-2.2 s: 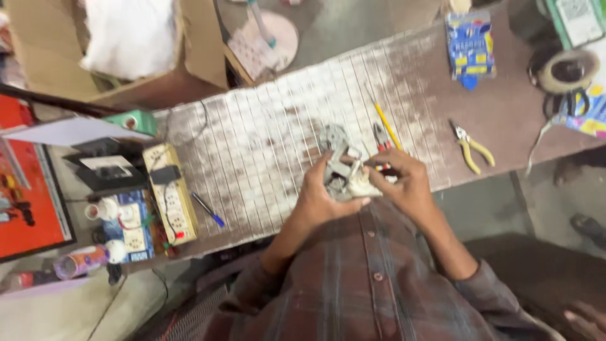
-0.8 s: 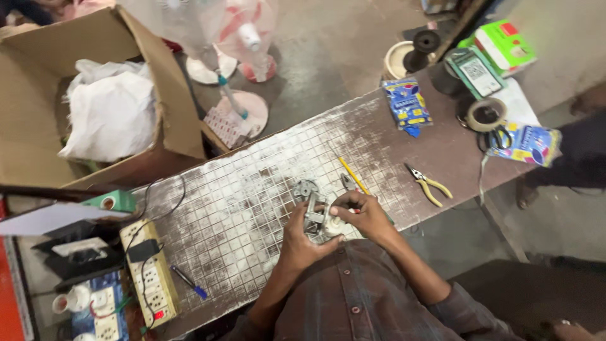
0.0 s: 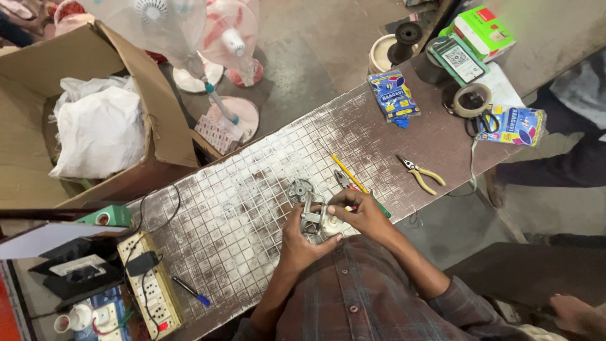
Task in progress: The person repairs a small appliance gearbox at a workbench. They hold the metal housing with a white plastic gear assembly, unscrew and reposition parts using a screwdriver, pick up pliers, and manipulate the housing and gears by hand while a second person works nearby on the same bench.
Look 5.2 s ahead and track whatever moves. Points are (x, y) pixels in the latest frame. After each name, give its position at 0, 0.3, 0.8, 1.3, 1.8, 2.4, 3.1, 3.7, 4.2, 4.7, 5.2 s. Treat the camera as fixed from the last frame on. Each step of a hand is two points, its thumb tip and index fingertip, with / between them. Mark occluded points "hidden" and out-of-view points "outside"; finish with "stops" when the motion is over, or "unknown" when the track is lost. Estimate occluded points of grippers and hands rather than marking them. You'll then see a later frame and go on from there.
metal housing with white plastic gearbox: (318, 219) (320, 218) (320, 217) (318, 210) (315, 209) (313, 210) (317, 216) (322, 223) (321, 229) (286, 215) (295, 211)
left hand: (339, 237)/(315, 205) (339, 236)/(317, 204) (338, 234)/(314, 199) (334, 232)/(313, 201) (332, 232)/(311, 199) (328, 232)/(306, 197) (335, 237)/(312, 198) (341, 241)/(323, 208) (340, 244)/(319, 211) (278, 216)/(278, 204) (263, 210)/(288, 198)
right hand: (331, 210)/(333, 208) (332, 210)/(333, 207) (331, 205)/(331, 205) (332, 200)/(331, 200) (332, 203)/(331, 199) (329, 201)/(329, 197) (331, 209)/(329, 208) (333, 216)/(334, 212) (333, 218)/(332, 216) (372, 171)/(369, 172) (345, 161)/(345, 154)

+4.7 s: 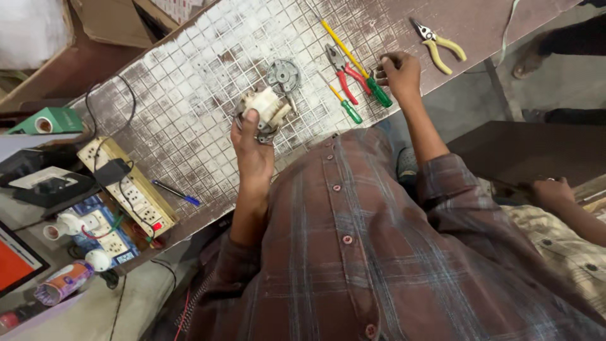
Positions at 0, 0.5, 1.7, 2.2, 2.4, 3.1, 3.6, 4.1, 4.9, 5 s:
metal housing with white plastic gearbox: (264, 111) (276, 106) (281, 83) (291, 73) (290, 68) (291, 70) (293, 72) (295, 77) (267, 79) (268, 77)
left hand: (253, 114)/(254, 96) (234, 107)/(265, 89) (281, 115)/(270, 87) (290, 103)/(281, 92) (292, 95)/(286, 81) (297, 90)/(290, 82) (300, 89)/(292, 71) (296, 98)/(290, 75) (291, 105)/(272, 77) (296, 101)/(268, 76)
right hand: (376, 44)/(372, 46) (340, 31)/(341, 19) (321, 109)/(324, 100) (321, 101)/(323, 92) (320, 92)/(321, 83) (317, 89)/(321, 82) (316, 89)/(316, 76) (314, 95)/(310, 84) (339, 94)/(346, 83) (337, 105)/(346, 93)

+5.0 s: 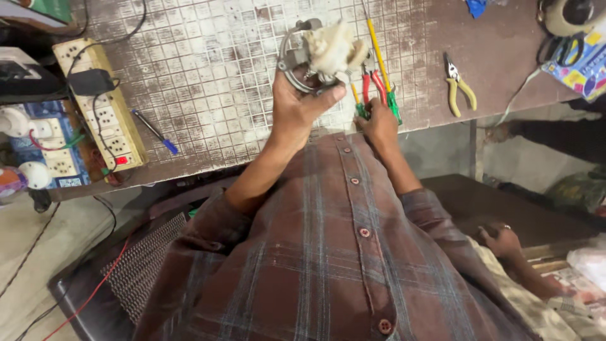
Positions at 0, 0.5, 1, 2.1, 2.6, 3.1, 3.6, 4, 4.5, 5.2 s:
metal housing with white plastic gearbox: (322, 55) (313, 48) (326, 56) (329, 61) (335, 64) (333, 61) (337, 65) (338, 65) (331, 67) (295, 75)
shorter green and yellow screwdriver: (358, 102) (407, 105) (379, 108) (373, 116) (392, 113) (386, 122) (387, 126) (390, 125) (397, 125) (399, 144)
left hand: (340, 90)/(320, 55) (330, 80)/(303, 44) (334, 88)/(310, 43) (335, 90)/(316, 47) (334, 94)/(312, 42) (331, 88)/(310, 42) (334, 92)/(313, 45) (334, 93)/(313, 43) (332, 98)/(302, 43) (293, 101)/(266, 45)
right hand: (355, 109)/(367, 101) (433, 120)/(440, 107) (421, 115)/(436, 104) (417, 117)/(425, 99) (420, 120)/(424, 103) (400, 128)/(415, 113) (395, 129)/(411, 113) (398, 125)/(406, 115) (391, 134)/(402, 118) (373, 155)/(378, 134)

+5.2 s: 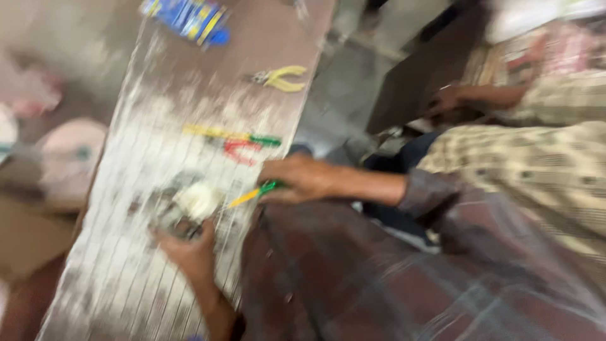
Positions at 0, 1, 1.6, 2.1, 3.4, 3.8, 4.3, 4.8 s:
metal housing with white plastic gearbox: (189, 208) (179, 190) (186, 189) (184, 195) (158, 197) (151, 199) (158, 199) (182, 201)
shorter green and yellow screwdriver: (251, 195) (244, 176) (246, 174) hidden (241, 160) (240, 162) (246, 163) (255, 172)
left hand: (208, 221)/(152, 222) (200, 201)/(153, 196) (205, 196)/(163, 190) (200, 204)/(175, 195) (195, 203)/(150, 187) (189, 207)/(145, 190) (195, 206)/(152, 191) (209, 209)/(169, 188)
right hand: (268, 201)/(256, 184) (255, 179)/(251, 167) (255, 177)/(257, 167) outside (258, 159)/(252, 145) (256, 168)/(250, 150) (259, 164)/(260, 148) (269, 185)/(262, 158)

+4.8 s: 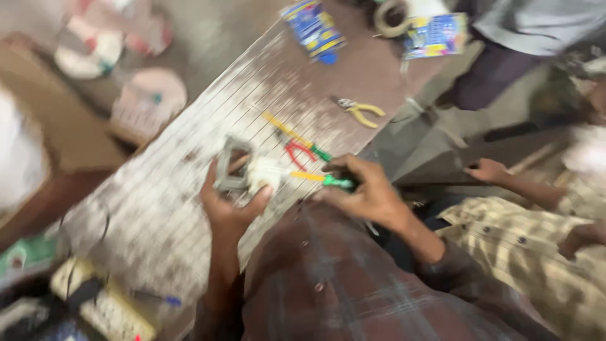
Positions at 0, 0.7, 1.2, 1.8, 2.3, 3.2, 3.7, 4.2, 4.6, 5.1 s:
metal housing with white plastic gearbox: (249, 171) (237, 172) (231, 160) (231, 173) (232, 175) (233, 193) (233, 195) (242, 193) (234, 197) (233, 166)
shorter green and yellow screwdriver: (317, 178) (305, 177) (332, 158) (311, 170) (312, 171) (297, 179) (299, 180) (316, 180) (309, 183) (312, 153)
left hand: (267, 189)/(244, 157) (255, 188)/(230, 157) (215, 181)/(222, 151) (240, 201)/(219, 158) (254, 204)/(225, 166) (252, 206)/(226, 173) (250, 214)/(208, 185) (264, 215)/(239, 181) (257, 217)/(230, 181) (203, 167)/(227, 156)
right hand: (324, 195)/(329, 169) (313, 191)/(317, 173) (337, 169)/(343, 155) (327, 181)/(329, 164) (327, 183)/(332, 166) (313, 188)/(316, 176) (315, 191)/(315, 177) (322, 189)/(328, 171) (320, 189)/(313, 175) (322, 166)/(323, 155)

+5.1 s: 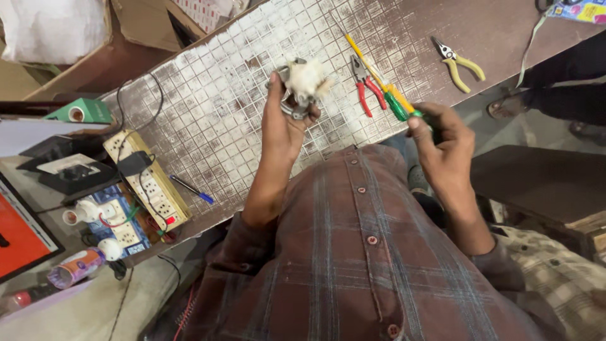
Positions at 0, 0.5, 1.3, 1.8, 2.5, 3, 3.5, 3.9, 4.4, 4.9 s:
metal housing with white plastic gearbox: (303, 87) (346, 102) (381, 107) (378, 112) (345, 120) (381, 102) (372, 109) (369, 110) (377, 106) (359, 105)
round grey metal motor cover: (307, 84) (307, 84) (305, 84) (314, 86) (330, 91) (328, 96) (334, 99) (333, 100) (339, 102) (330, 109)
shorter green and yellow screwdriver: (402, 101) (390, 107) (407, 105) (407, 112) (377, 133) (427, 104) (422, 126) (419, 127) (427, 117) outside
left hand: (273, 78)/(299, 74) (319, 98)/(338, 89) (318, 90)/(283, 68) (328, 87)/(306, 57) (318, 80)/(330, 58) (316, 99)/(330, 58) (331, 103)/(348, 65) (331, 105)/(348, 68) (339, 105)/(351, 69) (328, 89)/(339, 74)
right hand: (408, 121)/(414, 108) (364, 127)/(386, 85) (383, 118)/(394, 106) (381, 129)/(393, 107) (351, 151)/(362, 108) (388, 127)/(403, 93) (380, 142)/(396, 93) (378, 144)/(393, 94) (387, 141)/(402, 100) outside

